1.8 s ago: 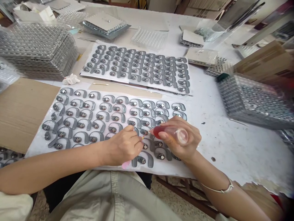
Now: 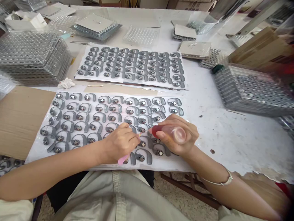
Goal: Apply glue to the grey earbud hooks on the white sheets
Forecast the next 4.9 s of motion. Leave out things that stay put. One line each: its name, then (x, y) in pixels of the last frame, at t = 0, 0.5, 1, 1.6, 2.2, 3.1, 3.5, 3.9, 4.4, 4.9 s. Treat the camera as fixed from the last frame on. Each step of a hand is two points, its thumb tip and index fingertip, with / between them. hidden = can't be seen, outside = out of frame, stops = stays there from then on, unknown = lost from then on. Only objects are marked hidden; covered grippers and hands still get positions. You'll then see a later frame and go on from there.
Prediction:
red glue squeeze bottle: (167, 133) (168, 131) (170, 131) (168, 131) (166, 135) (161, 152) (161, 151) (168, 148) (162, 146) (164, 145)
pink applicator stick: (128, 152) (128, 147) (127, 141) (126, 139) (125, 135) stops
left hand: (137, 140)/(135, 144) (134, 139)/(137, 142) (134, 136)/(137, 140) (133, 136)/(137, 140) (135, 134)/(137, 137) stops
right hand: (156, 130)/(160, 127) (156, 128)/(160, 125) (159, 129)/(162, 126) (157, 129)/(160, 127) (155, 133)/(158, 128) (151, 157)/(151, 141) (151, 158)/(151, 141) (156, 152)/(158, 136) (151, 150)/(153, 135) (157, 146)/(157, 134)

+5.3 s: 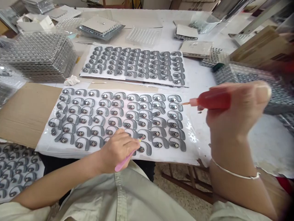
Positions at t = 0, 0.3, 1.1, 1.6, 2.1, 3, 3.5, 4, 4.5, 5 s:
red glue squeeze bottle: (225, 98) (237, 128) (165, 143) (164, 142) (164, 142) (169, 144) (167, 143) (167, 148) (167, 146) (164, 144)
pink applicator stick: (127, 157) (129, 162) (133, 165) (132, 165) (132, 165) (132, 165) (132, 165) (132, 166) (132, 165) (131, 161)
left hand: (134, 146)/(141, 148) (135, 148)/(142, 151) (139, 151)/(138, 154) (137, 150)/(137, 156) (138, 149)/(137, 156) (139, 149)/(136, 157) (139, 149)/(138, 155) (138, 149)/(137, 157) (136, 150)/(136, 156) (134, 150)/(136, 153)
right hand: (244, 84)/(217, 96) (244, 118)/(214, 126) (157, 139)/(161, 136) (157, 138)/(161, 134) (156, 137)/(160, 135) (161, 138)/(164, 138) (158, 138)/(164, 137) (156, 144)/(163, 141) (155, 139)/(163, 140) (151, 138)/(157, 139)

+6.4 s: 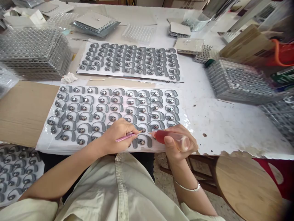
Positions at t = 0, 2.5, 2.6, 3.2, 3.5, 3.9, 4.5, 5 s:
red glue squeeze bottle: (170, 139) (203, 150) (190, 148) (216, 144) (212, 142) (181, 140) (159, 139) (160, 138)
pink applicator stick: (127, 136) hidden (93, 127) (71, 121) (88, 131) (126, 168) (131, 169) (132, 169)
right hand: (163, 134)/(167, 134) (234, 154)/(197, 143) (212, 151)/(188, 143) (249, 149)/(205, 133) (225, 146)/(204, 137) (190, 143)/(175, 130) (152, 137)/(153, 135) (151, 136)/(153, 134)

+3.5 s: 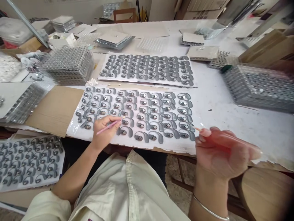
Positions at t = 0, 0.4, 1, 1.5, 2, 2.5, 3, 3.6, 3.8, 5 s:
red glue squeeze bottle: (228, 142) (195, 138) (173, 137) (173, 137) (174, 137) (175, 138) (177, 139) (183, 146) (181, 145) (179, 148)
pink applicator stick: (108, 126) (140, 162) (144, 164) (145, 165) (145, 164) (145, 164) (144, 164) (143, 163) (143, 163) (142, 161)
left hand: (122, 123)/(122, 120) (146, 151)/(153, 152) (150, 150)/(152, 152) (150, 150)/(152, 151) (150, 150)/(152, 152) (150, 150)/(153, 151) (149, 149)/(152, 151) (149, 148)/(153, 151) stops
right hand: (241, 145)/(220, 138) (204, 140)/(188, 130) (165, 135)/(166, 133) (165, 134)/(166, 133) (166, 134)/(167, 133) (167, 135)/(169, 134) (165, 135)/(170, 135) (174, 143)/(178, 140) (170, 141)/(175, 138) (168, 143)/(173, 141)

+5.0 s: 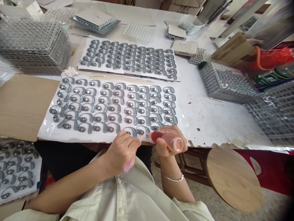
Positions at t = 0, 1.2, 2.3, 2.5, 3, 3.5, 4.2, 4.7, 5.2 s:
red glue squeeze bottle: (166, 141) (175, 145) (169, 144) (168, 144) (167, 144) (165, 146) (166, 147) (196, 144) (193, 126)
pink applicator stick: (131, 157) (128, 138) (127, 138) (126, 138) (126, 136) (127, 135) (126, 135) (125, 140) (149, 152)
left hand: (136, 143)/(142, 145) (135, 136)/(139, 140) (134, 136)/(138, 139) (134, 136)/(139, 139) (133, 135)/(138, 137) (132, 135)/(136, 137) (132, 135)/(137, 136) (135, 136)/(139, 138) (153, 140)/(158, 141)
right hand: (156, 137)/(161, 134) (172, 144)/(171, 138) (165, 143)/(164, 140) (164, 143)/(163, 139) (162, 143)/(163, 139) (156, 145)/(161, 140) (158, 147)/(162, 141) (205, 145)/(190, 136) (203, 124)/(189, 122)

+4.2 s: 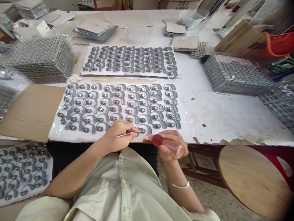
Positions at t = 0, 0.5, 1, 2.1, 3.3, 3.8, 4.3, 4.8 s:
red glue squeeze bottle: (166, 144) (197, 140) (193, 121) (179, 122) (185, 124) (182, 124) (184, 126) (184, 128)
pink applicator stick: (127, 134) (126, 138) (150, 150) (153, 152) (153, 152) (152, 151) (151, 150) (149, 149)
left hand: (133, 133)/(138, 135) (136, 134)/(139, 136) (154, 138)/(159, 139) (156, 137)/(156, 143) (156, 136)/(156, 143) (156, 136)/(157, 142) (154, 136)/(158, 139) (155, 134)/(158, 139)
right hand: (159, 144)/(162, 138) (207, 140)/(191, 132) (202, 119)/(190, 118) (171, 120)/(176, 119) (178, 122)/(181, 121) (174, 121)/(177, 123) (175, 123)/(179, 124) (174, 124)/(180, 124)

